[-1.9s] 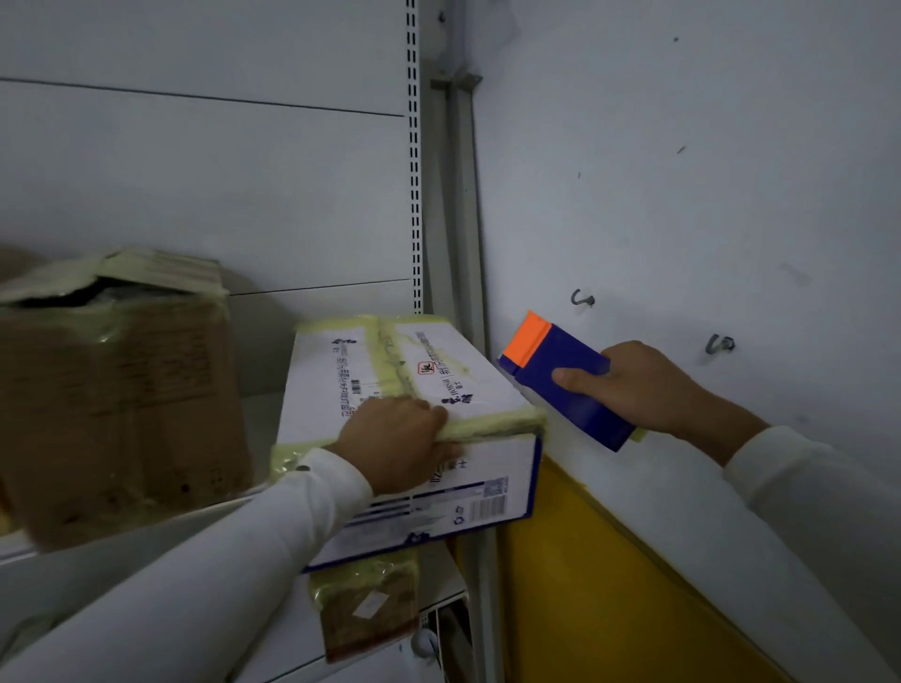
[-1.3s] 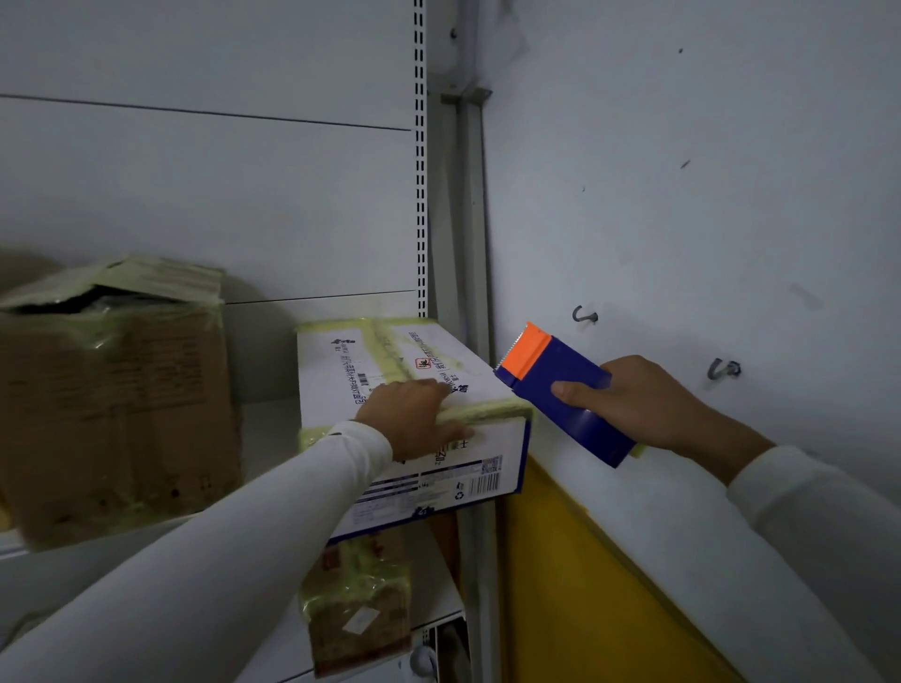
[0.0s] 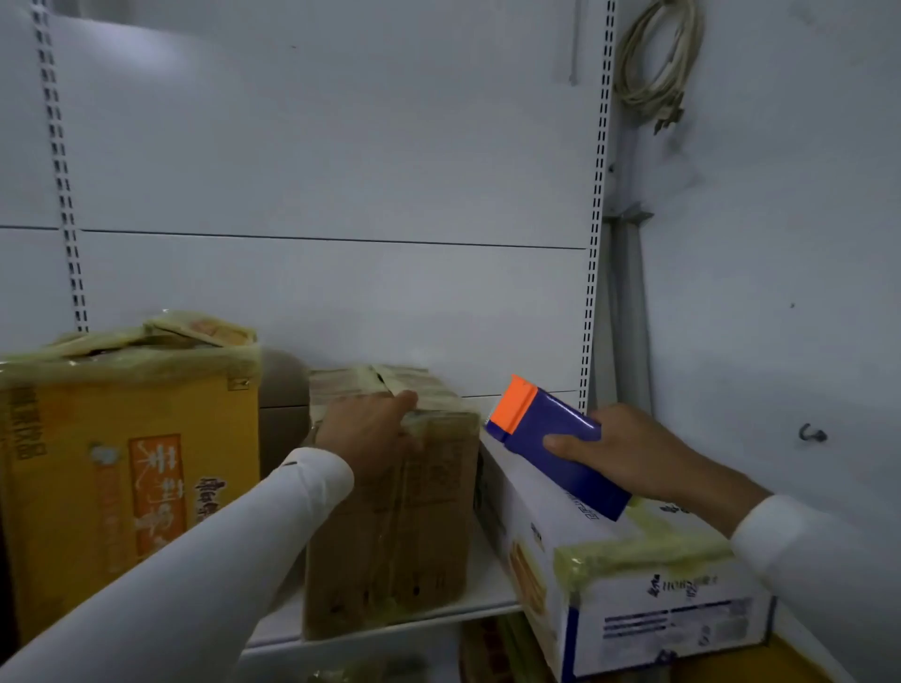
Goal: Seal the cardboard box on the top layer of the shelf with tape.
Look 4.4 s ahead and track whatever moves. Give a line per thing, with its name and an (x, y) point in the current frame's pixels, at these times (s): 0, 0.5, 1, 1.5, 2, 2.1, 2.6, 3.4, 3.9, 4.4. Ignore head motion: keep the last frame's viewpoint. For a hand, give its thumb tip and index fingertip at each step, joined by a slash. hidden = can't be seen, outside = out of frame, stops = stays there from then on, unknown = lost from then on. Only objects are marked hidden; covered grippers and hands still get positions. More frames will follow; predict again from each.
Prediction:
blue and orange tape dispenser: (558, 446) (585, 398) (567, 414) (582, 413) (570, 418) (570, 419) (547, 446) (445, 450) (518, 366) (538, 354)
brown cardboard box: (390, 500) (402, 507) (403, 503) (384, 511) (405, 519) (419, 516) (436, 510) (449, 499) stops
left hand: (421, 439)/(415, 392) (448, 444)/(430, 390) (445, 432)/(416, 413) (403, 430)/(385, 421) (404, 450)/(397, 420) (378, 446)/(387, 412) (396, 456)/(384, 405) (358, 424)/(365, 451) (292, 355)/(291, 377) (298, 383)/(292, 410)
right hand: (543, 438)/(572, 460) (570, 397)/(592, 417) (561, 408)/(584, 430) (578, 408)/(591, 430) (565, 414)/(581, 434) (567, 418)/(579, 435) (536, 437)/(571, 457) (449, 454)/(455, 453) (517, 362)/(532, 379) (530, 352)/(541, 368)

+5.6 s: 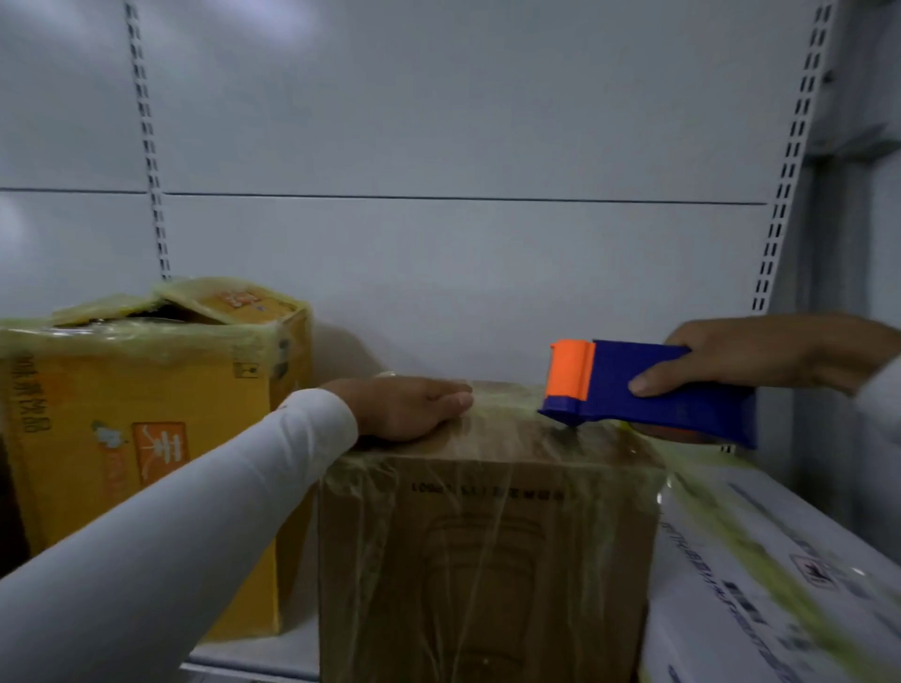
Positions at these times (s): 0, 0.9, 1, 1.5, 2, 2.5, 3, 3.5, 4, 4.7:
blue and orange tape dispenser: (648, 391) (734, 438) (738, 445) (708, 462) (717, 467) (729, 474) (668, 533) (663, 556) (532, 554) (420, 591)
brown cardboard box: (490, 535) (421, 535) (411, 536) (409, 528) (413, 528) (475, 550) (455, 557) (462, 554) (462, 540) (462, 540)
left hand: (473, 389)/(476, 382) (456, 405)/(455, 388) (455, 407)/(455, 392) (583, 436)/(559, 446) (604, 459)/(559, 465) (523, 446)/(559, 434) (469, 473)/(506, 431) (490, 465)/(487, 418) (419, 468)/(459, 445) (352, 507)/(394, 504)
right hand: (638, 390)/(655, 416) (730, 437)/(721, 459) (739, 452)/(734, 473) (704, 459)/(714, 485) (686, 468)/(756, 470) (701, 471)/(762, 488) (643, 536)/(701, 556) (643, 562)/(697, 581) (523, 572)/(554, 556) (421, 627)/(447, 583)

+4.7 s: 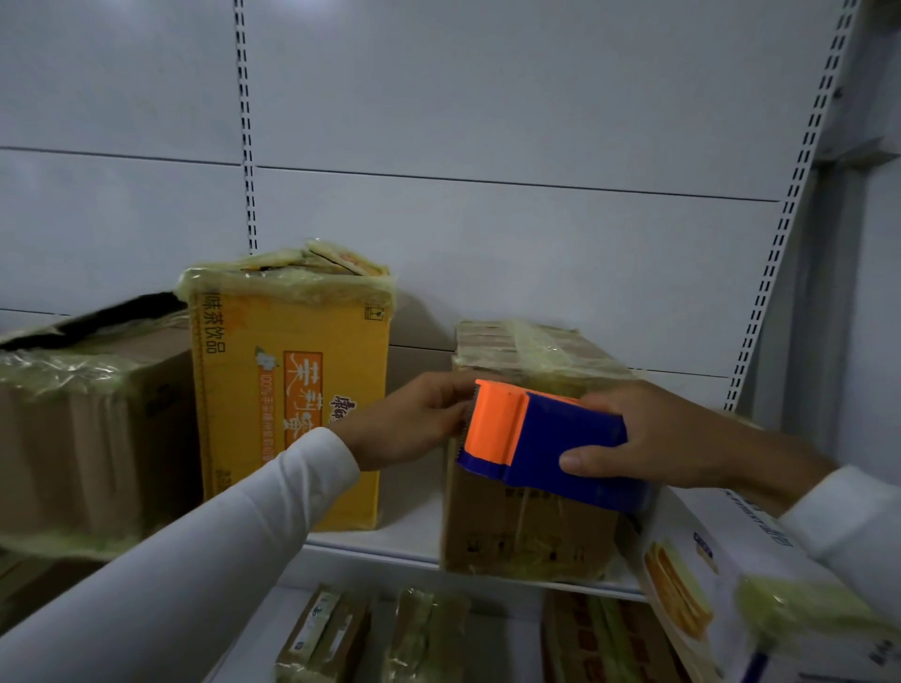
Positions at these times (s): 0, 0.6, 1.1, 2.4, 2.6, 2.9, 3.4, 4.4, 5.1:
blue and orange tape dispenser: (552, 445) (658, 406) (639, 382) (619, 385) (617, 385) (628, 378) (687, 393) (734, 408) (670, 402)
brown cardboard box: (538, 458) (538, 458) (538, 458) (538, 458) (538, 458) (538, 458) (519, 446) (498, 437) (498, 433)
left hand: (487, 402)/(517, 401) (436, 352)/(439, 363) (452, 353)/(448, 344) (479, 374)/(483, 349) (501, 378)/(491, 325) (525, 372)/(515, 350) (519, 384)/(502, 348) (546, 370)/(531, 362) (596, 383)/(567, 370)
right hand: (561, 460)/(564, 445) (649, 401)/(666, 417) (623, 377)/(657, 395) (597, 381)/(625, 397) (602, 379)/(626, 396) (613, 373)/(635, 392) (671, 389)/(695, 408) (715, 406)/(738, 426) (648, 401)/(699, 391)

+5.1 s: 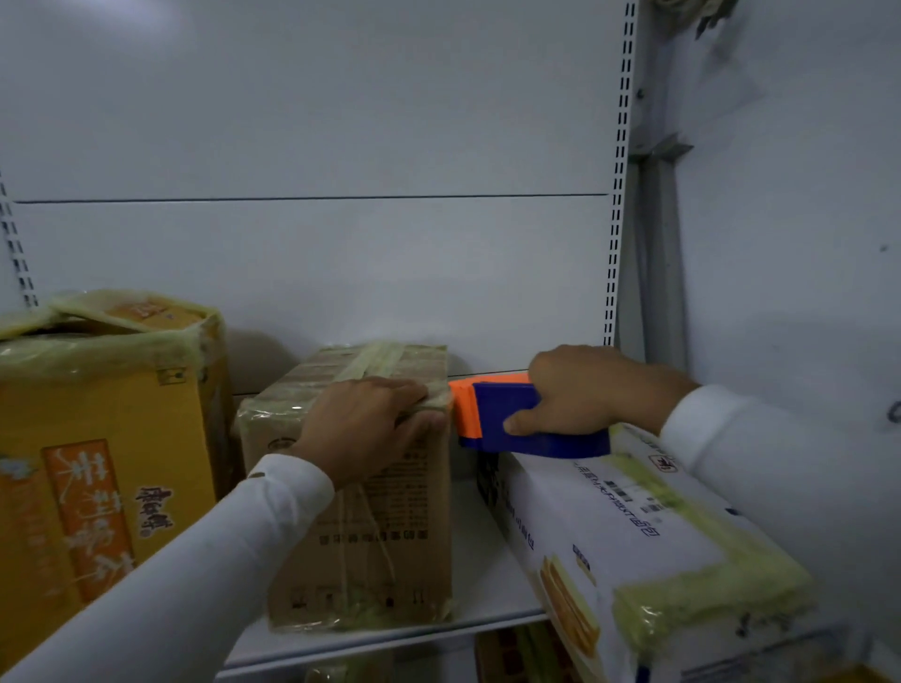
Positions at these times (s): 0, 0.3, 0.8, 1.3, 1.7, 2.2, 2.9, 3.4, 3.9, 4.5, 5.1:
blue and orange tape dispenser: (527, 415) (570, 415) (563, 417) (550, 420) (585, 412) (549, 415) (491, 460) (426, 500) (442, 455) (525, 406) (516, 407)
brown cardboard box: (355, 487) (354, 498) (380, 505) (393, 495) (376, 499) (376, 512) (423, 499) stops
left hand: (446, 412)/(426, 397) (465, 424)/(418, 399) (428, 424)/(417, 418) (391, 422)/(375, 376) (372, 415)/(385, 392) (436, 450)/(412, 402) (347, 432)/(344, 378) (321, 441)/(357, 446) (311, 400)/(322, 427) (310, 421)/(303, 427) (355, 423)/(355, 386)
right hand: (506, 418)/(551, 399) (544, 412)/(594, 409) (545, 415)/(584, 422) (533, 415)/(575, 426) (568, 412)/(616, 423) (537, 418)/(584, 429) (491, 471)/(504, 463) (436, 531)/(445, 500) (451, 471)/(465, 460) (511, 413)/(538, 414) (502, 410)/(530, 417)

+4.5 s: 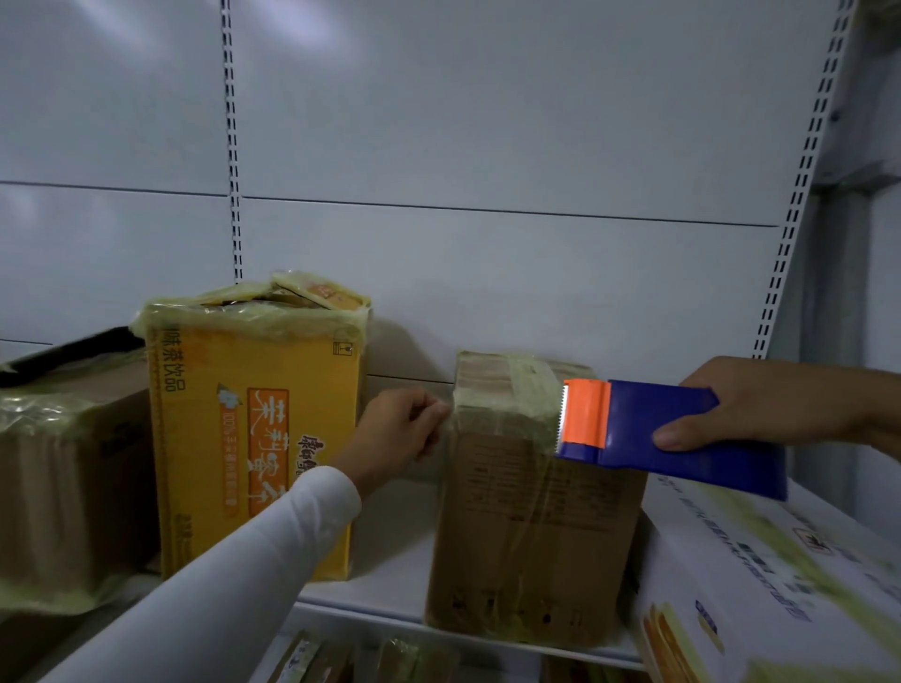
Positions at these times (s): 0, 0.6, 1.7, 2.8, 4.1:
blue and orange tape dispenser: (669, 435) (656, 434) (727, 460) (710, 453) (687, 429)
brown cardboard box: (536, 500) (536, 500) (507, 496) (477, 485) (506, 493)
left hand: (444, 408)/(436, 412) (485, 418)/(487, 384) (530, 415)/(520, 369) (584, 445)/(574, 409) (540, 411)/(519, 360)
right hand: (658, 438)/(677, 447) (642, 434)/(667, 448) (720, 467)/(736, 480) (679, 447)/(734, 449) (686, 429)/(706, 450)

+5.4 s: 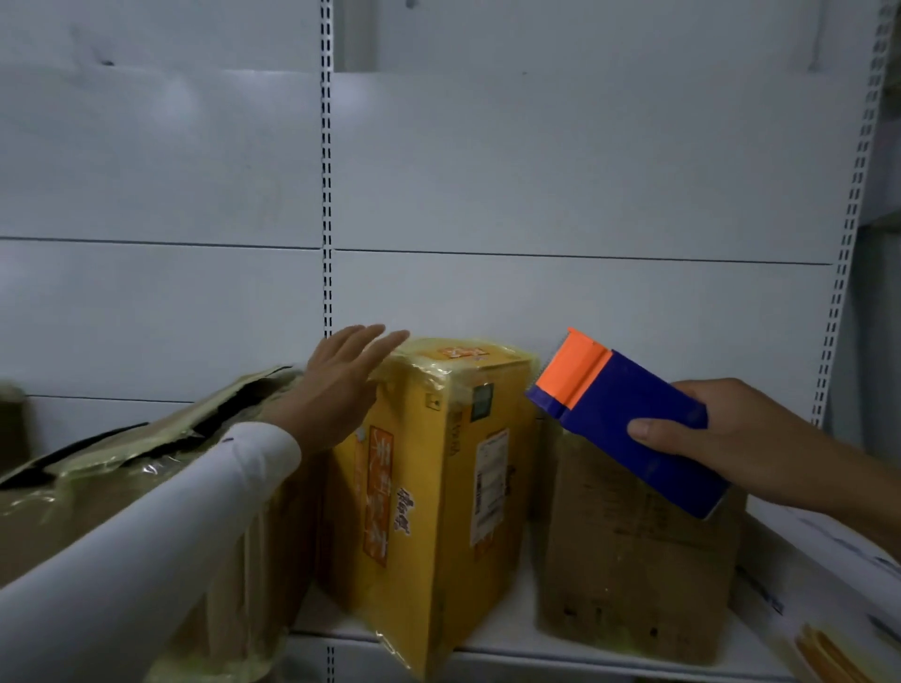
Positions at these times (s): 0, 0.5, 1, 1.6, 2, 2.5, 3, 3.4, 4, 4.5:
blue and orange tape dispenser: (628, 421) (629, 444) (530, 403) (441, 370) (456, 331) (528, 304) (512, 319) (504, 323) (512, 325) (511, 326)
yellow drink carton: (427, 496) (444, 498) (406, 486) (430, 413) stops
left hand: (387, 377)/(403, 338) (435, 388)/(430, 363) (359, 384)/(368, 363) (368, 326)/(397, 319) (359, 296)/(369, 303) (327, 312)/(330, 322) (327, 342)/(328, 354) (339, 342)/(324, 332) (353, 336)/(362, 338) (445, 363)/(419, 340)
right hand: (636, 426)/(639, 438) (654, 460)/(631, 453) (517, 411)/(540, 410) (438, 384)/(459, 379) (457, 330)/(483, 339) (512, 298)/(535, 318) (492, 311)/(517, 332) (487, 312)/(516, 333) (491, 322)/(514, 339) (487, 330)/(509, 332)

